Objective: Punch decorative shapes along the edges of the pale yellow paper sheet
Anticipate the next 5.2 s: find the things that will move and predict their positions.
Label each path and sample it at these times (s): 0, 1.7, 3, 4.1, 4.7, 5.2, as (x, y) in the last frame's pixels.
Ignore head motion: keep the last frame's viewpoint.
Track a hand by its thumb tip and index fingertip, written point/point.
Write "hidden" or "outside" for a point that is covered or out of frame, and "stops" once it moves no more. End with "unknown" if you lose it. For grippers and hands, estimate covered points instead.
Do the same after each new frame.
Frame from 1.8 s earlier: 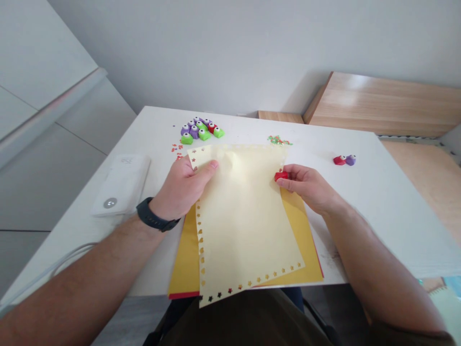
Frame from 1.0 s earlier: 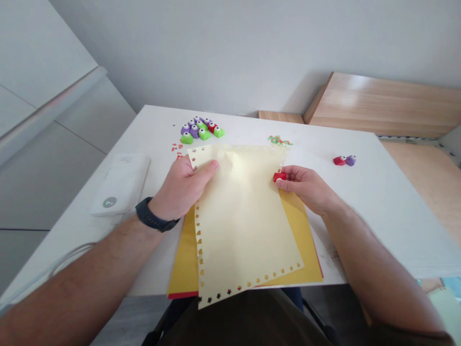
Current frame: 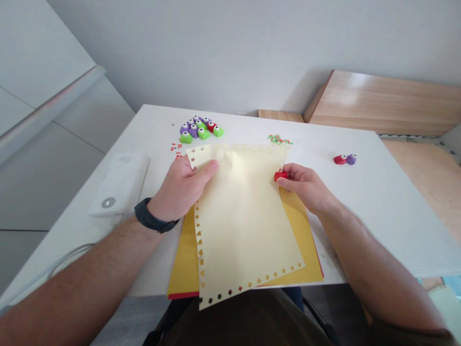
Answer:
red craft punch: (281, 176) (271, 179) (268, 181) (282, 174) stops
right hand: (276, 180)/(277, 176) (264, 183)/(268, 181) (261, 187)/(264, 183) (276, 177)/(278, 174) stops

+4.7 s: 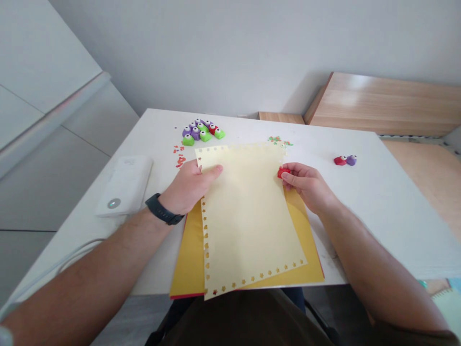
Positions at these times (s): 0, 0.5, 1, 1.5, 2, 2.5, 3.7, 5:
pale yellow paper sheet: (249, 213) (246, 215) (245, 214) (243, 214) (245, 213) (245, 214) (244, 215) (247, 241)
red craft punch: (284, 173) (284, 173) (286, 172) (288, 169) (294, 176) (297, 173) (289, 180) (274, 194)
right hand: (281, 175)/(281, 171) (280, 178)/(279, 172) (282, 176)/(282, 172) (287, 171)/(286, 165) (288, 171)/(287, 169) (285, 172)/(287, 174) (274, 180)/(275, 183) (259, 195)/(260, 197)

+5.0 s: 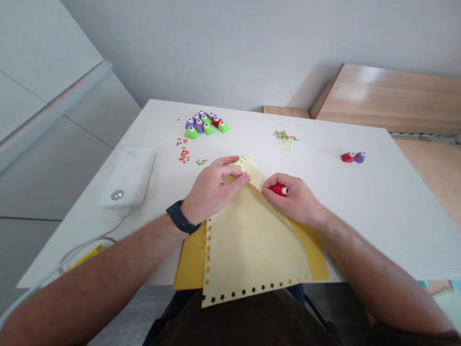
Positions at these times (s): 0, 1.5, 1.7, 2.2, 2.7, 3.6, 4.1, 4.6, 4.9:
red craft punch: (279, 190) (306, 168) (302, 168) (309, 162) (313, 159) hidden hidden hidden hidden
left hand: (250, 177)/(249, 180) (242, 173)/(239, 180) (242, 173)/(238, 180) (242, 173)/(238, 180) (242, 173)/(238, 181) (243, 174)/(239, 181) (243, 174)/(240, 181) (244, 173)/(240, 178) (231, 175)/(235, 172)
right hand: (263, 191)/(264, 193) (289, 163)/(288, 161) (288, 164)/(287, 162) (294, 158)/(294, 156) (298, 158)/(300, 155) (297, 151)/(301, 148) (297, 151)/(300, 148) (297, 151)/(299, 150) (295, 154)/(295, 155)

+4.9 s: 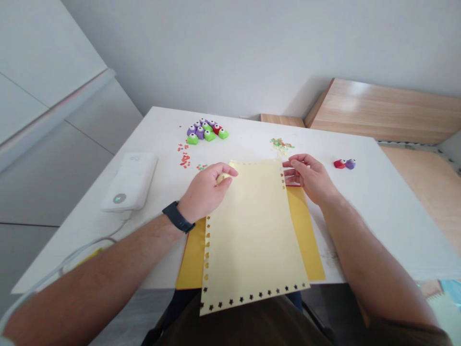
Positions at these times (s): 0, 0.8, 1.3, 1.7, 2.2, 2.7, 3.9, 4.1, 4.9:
pale yellow paper sheet: (252, 231) (250, 234) (250, 235) (255, 236) (254, 239) (254, 239) (247, 220) (246, 217) (248, 214)
green craft punch: (223, 135) (223, 135) (223, 135) (223, 135) (223, 135) (228, 132) (293, 173) (290, 174) (288, 178)
left hand: (231, 179)/(235, 176) (225, 172)/(224, 156) (228, 171)/(228, 173) (230, 174)/(225, 183) (231, 174)/(231, 182) (231, 175)/(232, 182) (221, 160)/(224, 158) (219, 158)/(222, 157) (219, 156)/(222, 150)
right hand: (291, 160)/(291, 161) (324, 168)/(331, 165) (332, 162)/(337, 159) (295, 157)/(300, 150) (228, 140)/(230, 130) (226, 133)/(229, 130) (291, 177)/(291, 169) (288, 178)/(288, 170) (287, 181)/(285, 175)

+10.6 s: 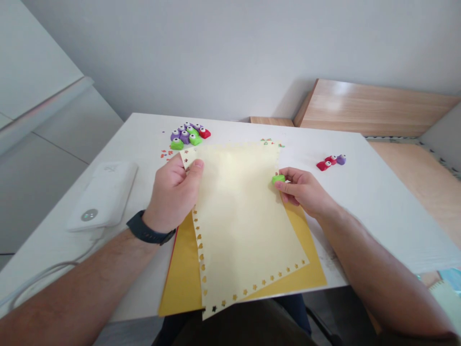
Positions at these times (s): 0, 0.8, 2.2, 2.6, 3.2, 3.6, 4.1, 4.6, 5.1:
pale yellow paper sheet: (243, 220) (245, 220) (239, 212) (236, 213) stops
green craft punch: (278, 179) (279, 178) (281, 172) (280, 175) (279, 175) (279, 175) (288, 166) (286, 165) (284, 168)
right hand: (272, 183)/(275, 180) (274, 181)/(278, 178) (280, 174)/(278, 173) (279, 176)/(276, 175) (278, 177)/(275, 176) (278, 176)/(274, 175) (283, 169)/(283, 165) (282, 171)/(283, 160) (284, 174)/(285, 163)

